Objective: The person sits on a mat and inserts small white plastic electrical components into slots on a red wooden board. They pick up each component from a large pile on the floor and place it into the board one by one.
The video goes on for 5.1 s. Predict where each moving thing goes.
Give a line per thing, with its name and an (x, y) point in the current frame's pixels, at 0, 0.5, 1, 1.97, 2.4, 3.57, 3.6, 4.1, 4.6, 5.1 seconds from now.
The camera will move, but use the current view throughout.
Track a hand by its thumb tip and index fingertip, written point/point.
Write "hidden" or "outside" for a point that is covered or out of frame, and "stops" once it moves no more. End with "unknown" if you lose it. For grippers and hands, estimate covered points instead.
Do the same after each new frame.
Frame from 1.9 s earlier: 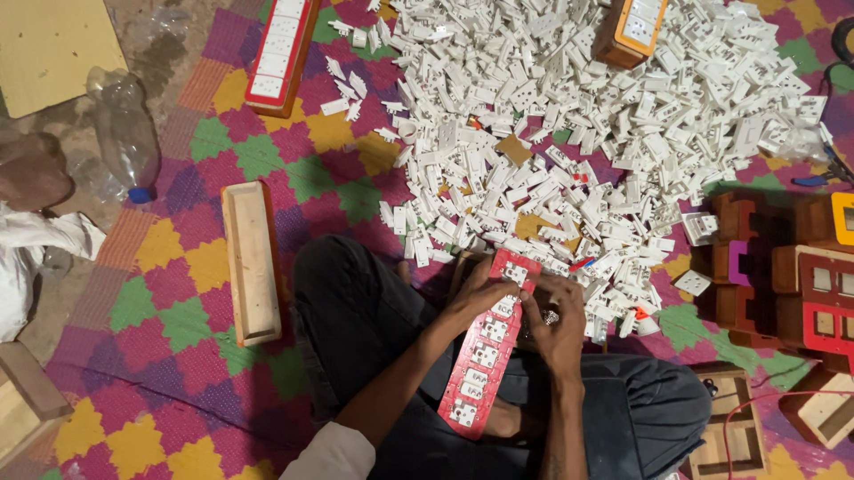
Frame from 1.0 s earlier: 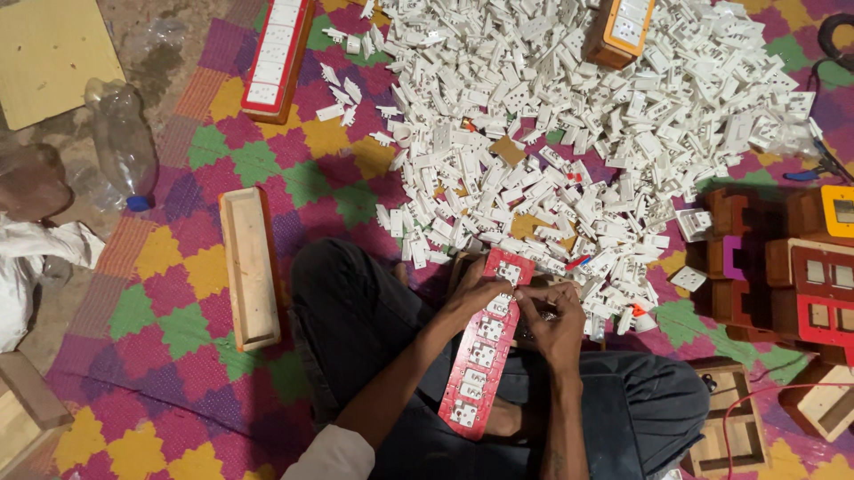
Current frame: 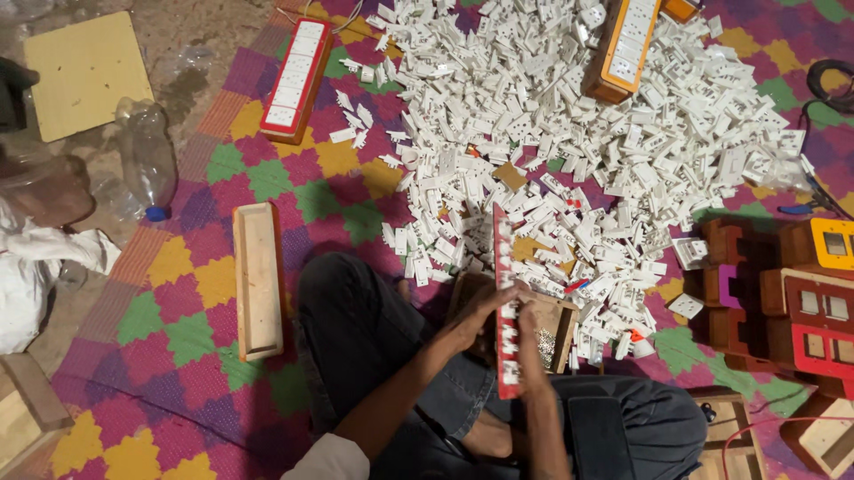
red faceplate with white sockets: (506, 301) (302, 224) (230, 287) (258, 278) (232, 247) (739, 82) (742, 74) (760, 7) stops
long wooden box base: (258, 281) (258, 281) (258, 281) (271, 279) (252, 244) (715, 99) (720, 87) (746, 28) stops
yellow slotted faceplate: (834, 244) (834, 244) (834, 244) (834, 244) (834, 244) (834, 244) (834, 244) outside (821, 250) (502, 153)
long wooden box base with orange sides: (798, 245) (798, 245) (798, 245) (798, 245) (798, 245) (798, 245) (798, 245) outside (798, 267) (504, 170)
left hand: (510, 294)/(522, 286) (327, 254)/(304, 220) (260, 269)/(190, 269) (286, 278)/(234, 278) (260, 241)/(248, 263) (500, 298)/(500, 308) (501, 299)/(500, 308) (510, 316)/(503, 314) stops
right hand: (531, 306)/(502, 312) (491, 305)/(469, 322) (480, 311)/(472, 314) (478, 315)/(472, 319) (473, 313)/(469, 313) (721, 153)/(714, 137) (733, 135)/(714, 124) (763, 222)/(837, 211) (698, 273)/(753, 246) (514, 229)/(539, 213)

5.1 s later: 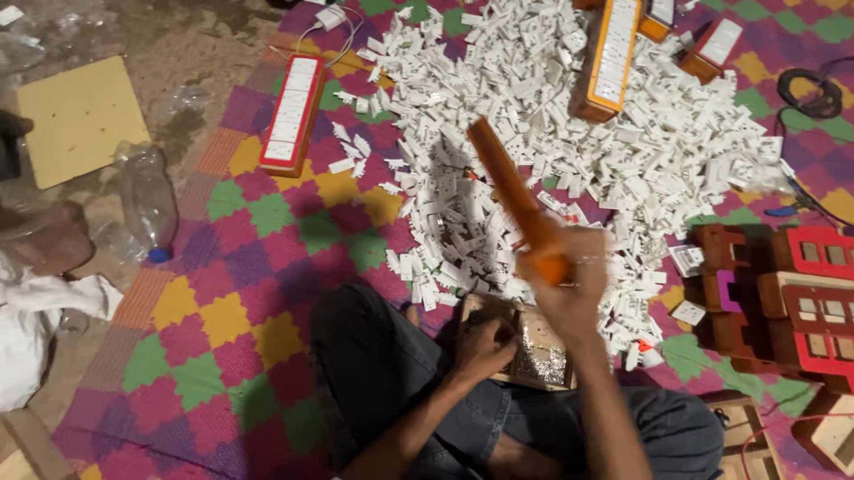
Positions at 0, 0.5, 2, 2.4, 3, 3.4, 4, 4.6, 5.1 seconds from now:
yellow slotted faceplate: (518, 193) (362, 226) (424, 214) (586, 286) (538, 263) (547, 261) (565, 289) (524, 261) (538, 268)
long wooden box base with orange sides: (511, 203) (368, 234) (391, 232) stops
white square socket module: (687, 313) (687, 313) (687, 313) (687, 313) (687, 313) (630, 318) (525, 327) stops
left hand: (519, 339)/(509, 334) (514, 343)/(504, 339) (513, 343)/(507, 336) (489, 311)/(496, 296) (476, 295)/(505, 295) (490, 294)/(507, 294) (488, 304)/(506, 301) (522, 332)/(491, 280) (533, 347)/(507, 295)
right hand: (520, 257)/(543, 240) (400, 303)/(372, 283) (405, 273)/(404, 254) (526, 316)/(535, 317) (594, 322)/(598, 309) (686, 319)/(694, 303) (518, 342)/(521, 317) (515, 355)/(518, 344) (533, 348)/(536, 336)

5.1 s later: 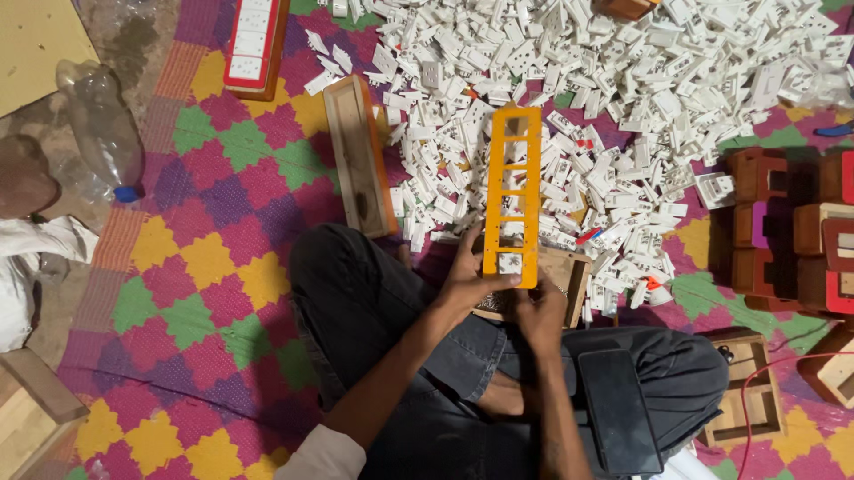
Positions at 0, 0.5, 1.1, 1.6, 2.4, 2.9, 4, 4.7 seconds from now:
yellow slotted faceplate: (512, 197) (520, 200) (524, 205) (529, 210) (547, 203) (509, 205) (502, 184) (496, 195)
white square socket module: (510, 263) (514, 271) (519, 274) (519, 270) (512, 271) (499, 257) (493, 259) (490, 267)
left hand: (516, 281)/(493, 225) (522, 285)/(519, 252) (525, 295)/(523, 259) (523, 286)/(521, 255) (515, 282)/(504, 247) (501, 267)/(503, 242) (507, 268)/(498, 241) (499, 259)/(493, 227)
right hand: (518, 280)/(524, 268) (534, 279)/(524, 273) (550, 269)/(530, 276) (530, 298)/(540, 283) (526, 281)/(523, 274) (514, 279)/(518, 271) (529, 274)/(531, 267) (556, 204)/(559, 178)

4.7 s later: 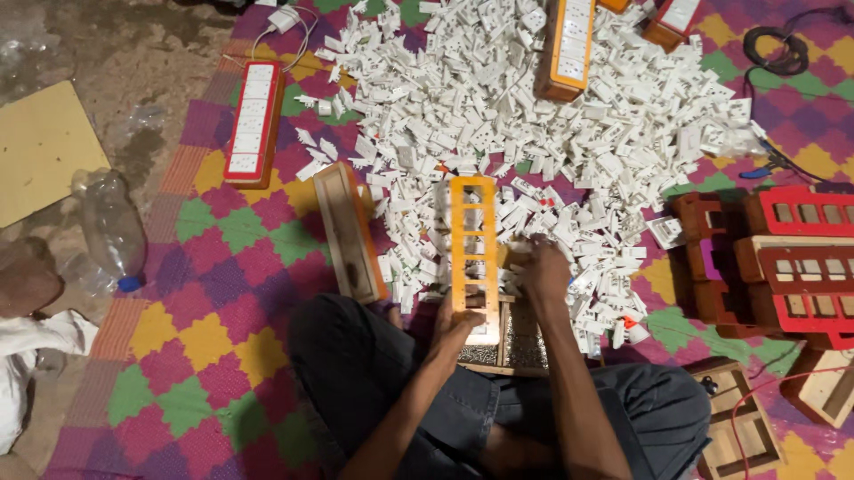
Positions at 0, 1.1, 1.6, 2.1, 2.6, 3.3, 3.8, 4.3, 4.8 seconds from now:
yellow slotted faceplate: (474, 259) (482, 257) (500, 264) (501, 262) (505, 269) (500, 269) (486, 273) stops
white square socket module: (476, 327) (480, 335) (488, 338) (489, 338) (487, 341) (483, 338) stops
left hand: (483, 318)/(475, 288) (493, 321)/(486, 298) (500, 327)/(496, 309) (499, 328)/(496, 309) (499, 329)/(497, 312) (495, 328)/(490, 310) (479, 321)/(476, 305) (484, 324)/(484, 307) (485, 323)/(483, 302)
right hand: (529, 262)/(528, 239) (480, 355)/(481, 348) (514, 322)/(509, 315) (526, 310)/(517, 297) (528, 351)/(527, 334) (507, 328)/(504, 321) (495, 329)/(504, 314) (494, 332)/(505, 319) (502, 329)/(508, 321)

